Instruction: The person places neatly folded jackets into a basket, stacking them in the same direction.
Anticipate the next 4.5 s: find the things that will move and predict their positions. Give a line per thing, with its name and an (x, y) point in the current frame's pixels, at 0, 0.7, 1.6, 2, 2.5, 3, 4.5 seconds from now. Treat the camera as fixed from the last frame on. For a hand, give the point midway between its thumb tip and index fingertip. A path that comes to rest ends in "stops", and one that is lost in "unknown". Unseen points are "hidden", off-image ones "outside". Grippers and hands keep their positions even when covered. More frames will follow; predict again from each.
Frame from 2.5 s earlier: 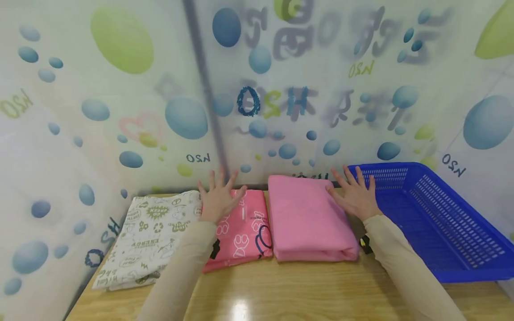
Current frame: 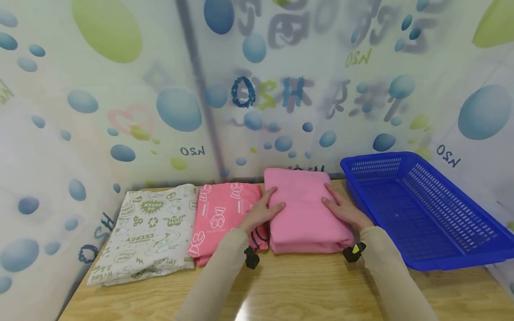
plain light pink folded jacket: (307, 210) (304, 210) (310, 204) (316, 195) (332, 186) (355, 181) (423, 192)
left hand: (276, 194) (273, 195) (276, 187) (279, 178) (291, 171) (313, 165) (382, 180)

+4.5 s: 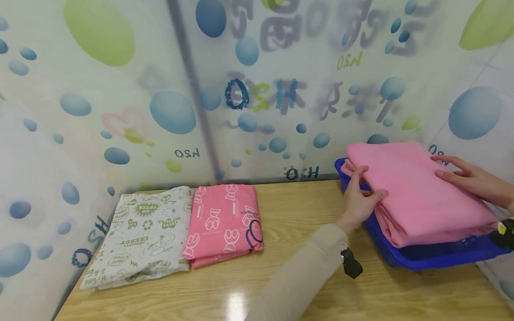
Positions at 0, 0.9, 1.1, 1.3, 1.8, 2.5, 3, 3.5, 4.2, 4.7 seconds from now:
plain light pink folded jacket: (414, 191) (412, 199) (409, 203) (403, 208) stops
left hand: (374, 179) (377, 187) (378, 192) (376, 198) (334, 200) (298, 197) (280, 198) (270, 200) (248, 197) (226, 198)
right hand: (430, 162) (428, 172) (425, 177) (423, 177) (411, 179) (381, 181) (354, 184) (329, 189) (316, 196) (306, 204)

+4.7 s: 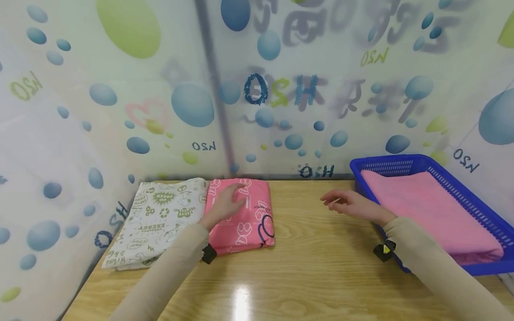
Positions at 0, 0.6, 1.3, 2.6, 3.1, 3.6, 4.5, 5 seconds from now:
coral pink patterned folded jacket: (238, 215) (238, 215) (239, 214) (259, 221) (265, 220) (271, 220) (286, 215) (294, 208)
left hand: (241, 192) (221, 198) (221, 204) (235, 213) (238, 213) (241, 211) (254, 205) (263, 198)
right hand: (321, 202) (303, 207) (295, 210) (282, 209) (287, 209) (293, 209) (305, 203) (315, 196)

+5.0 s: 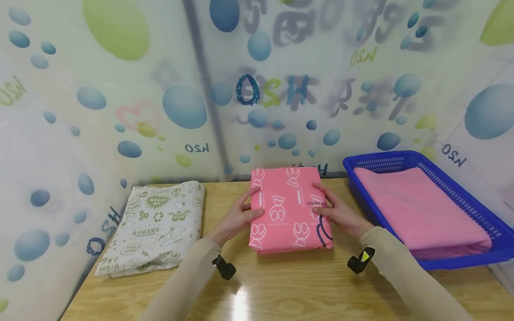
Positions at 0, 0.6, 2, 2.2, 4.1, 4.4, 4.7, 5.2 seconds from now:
coral pink patterned folded jacket: (289, 208) (304, 200) (339, 198) (351, 198) (424, 202) stops
left hand: (257, 198) (270, 189) (302, 187) (313, 187) (392, 200) (391, 202) (393, 210) (387, 210)
right hand: (310, 195) (326, 187) (360, 185) (371, 182) unknown

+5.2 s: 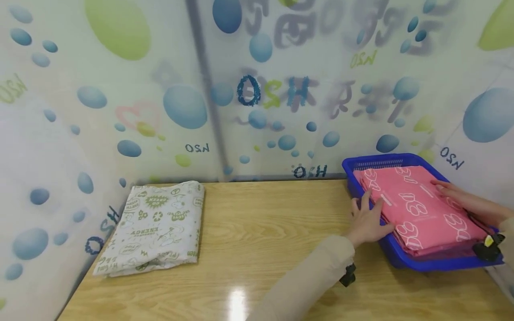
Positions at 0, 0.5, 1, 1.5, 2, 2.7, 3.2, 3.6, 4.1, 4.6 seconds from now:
left hand: (386, 212) (373, 208) (345, 210) (314, 209) (294, 209) (274, 209) (250, 201) (232, 201) (211, 203) (180, 203)
right hand: (430, 184) (429, 173) (410, 169) (376, 163) (349, 162) (328, 171) (303, 187) (289, 199) (280, 207) (261, 211)

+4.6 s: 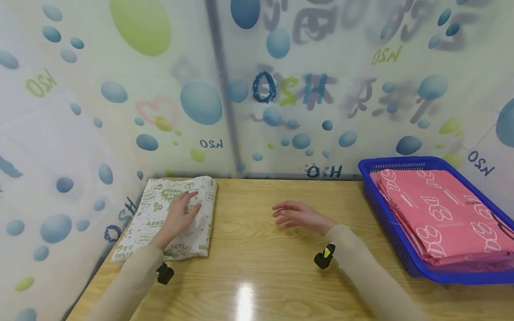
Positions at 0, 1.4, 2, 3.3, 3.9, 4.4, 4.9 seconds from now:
white folded jacket with green print: (170, 218) (175, 220) (192, 221) (209, 227) (221, 225) (237, 218) (255, 215)
left hand: (193, 198) (147, 213) (158, 217) (177, 219) (189, 216) (202, 210) (220, 205)
right hand: (273, 210) (248, 214) (238, 216) (237, 207) (245, 208) (263, 200) (284, 196)

